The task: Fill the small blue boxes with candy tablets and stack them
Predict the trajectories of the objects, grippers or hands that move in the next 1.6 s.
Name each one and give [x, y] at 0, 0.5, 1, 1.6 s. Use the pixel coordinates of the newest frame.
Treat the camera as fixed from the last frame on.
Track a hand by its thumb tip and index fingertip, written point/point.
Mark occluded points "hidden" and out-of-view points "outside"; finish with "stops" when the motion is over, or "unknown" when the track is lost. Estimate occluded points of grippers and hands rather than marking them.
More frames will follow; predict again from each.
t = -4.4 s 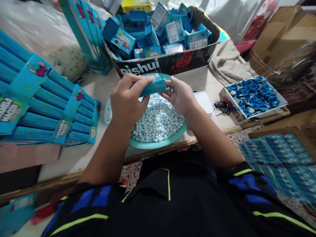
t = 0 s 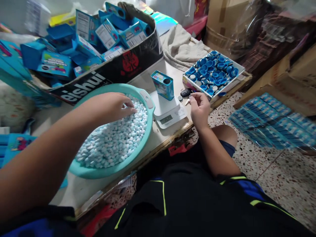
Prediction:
left hand: [136, 108]/[131, 109] [134, 111]/[131, 111] [133, 114]/[130, 117] [131, 97]/[135, 95]

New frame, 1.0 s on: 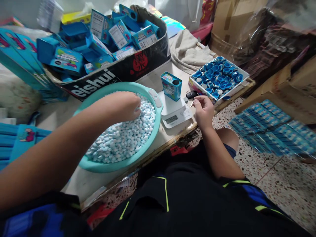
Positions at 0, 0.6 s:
left hand: [141, 111]/[137, 114] [142, 94]/[144, 93]

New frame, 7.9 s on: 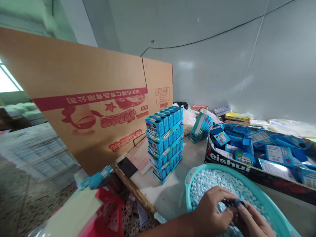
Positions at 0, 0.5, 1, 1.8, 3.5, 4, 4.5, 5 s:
round blue cap: hidden hidden [246, 209] [235, 205] [162, 124] hidden hidden hidden
round blue cap: hidden hidden hidden hidden [236, 223] [235, 210] [229, 218] [223, 227]
left hand: [237, 214]/[240, 201] [246, 224]/[236, 197] [234, 214]/[229, 204] [167, 128]/[160, 123] [167, 129]/[164, 129] [163, 116]/[163, 117] [167, 128]/[164, 122] [171, 123]/[168, 119]

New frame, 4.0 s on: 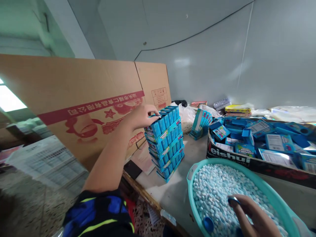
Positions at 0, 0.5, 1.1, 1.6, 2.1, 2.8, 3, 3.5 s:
round blue cap: [233, 200] [228, 207] [221, 217] [222, 210] [229, 201] [219, 185] [193, 147] hidden
left hand: [158, 117]/[158, 118] [163, 128]/[160, 123] [167, 123]/[163, 120] [164, 118]/[164, 121] [166, 125]/[166, 122] [222, 197]/[216, 191] [195, 154]/[193, 154] [169, 117]/[166, 117]

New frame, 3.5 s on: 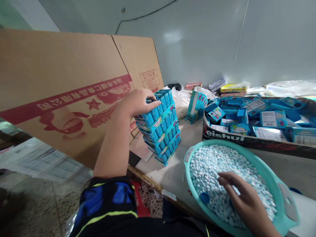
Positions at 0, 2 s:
left hand: [160, 103]/[157, 104] [154, 109]/[157, 100]
right hand: [219, 181]/[217, 178] [212, 155]/[208, 150]

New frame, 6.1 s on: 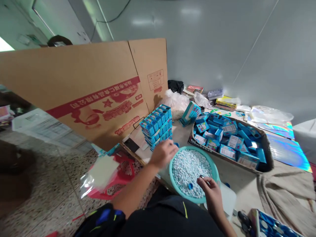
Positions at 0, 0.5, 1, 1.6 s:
round blue cap: [201, 177] [172, 110] hidden hidden
left hand: [176, 149]/[177, 151] [166, 114]/[166, 115] [160, 104]/[162, 105] [168, 109]/[168, 110]
right hand: [199, 179]/[202, 183] [173, 110]/[176, 111] [169, 111]/[165, 112] [169, 111]/[166, 110]

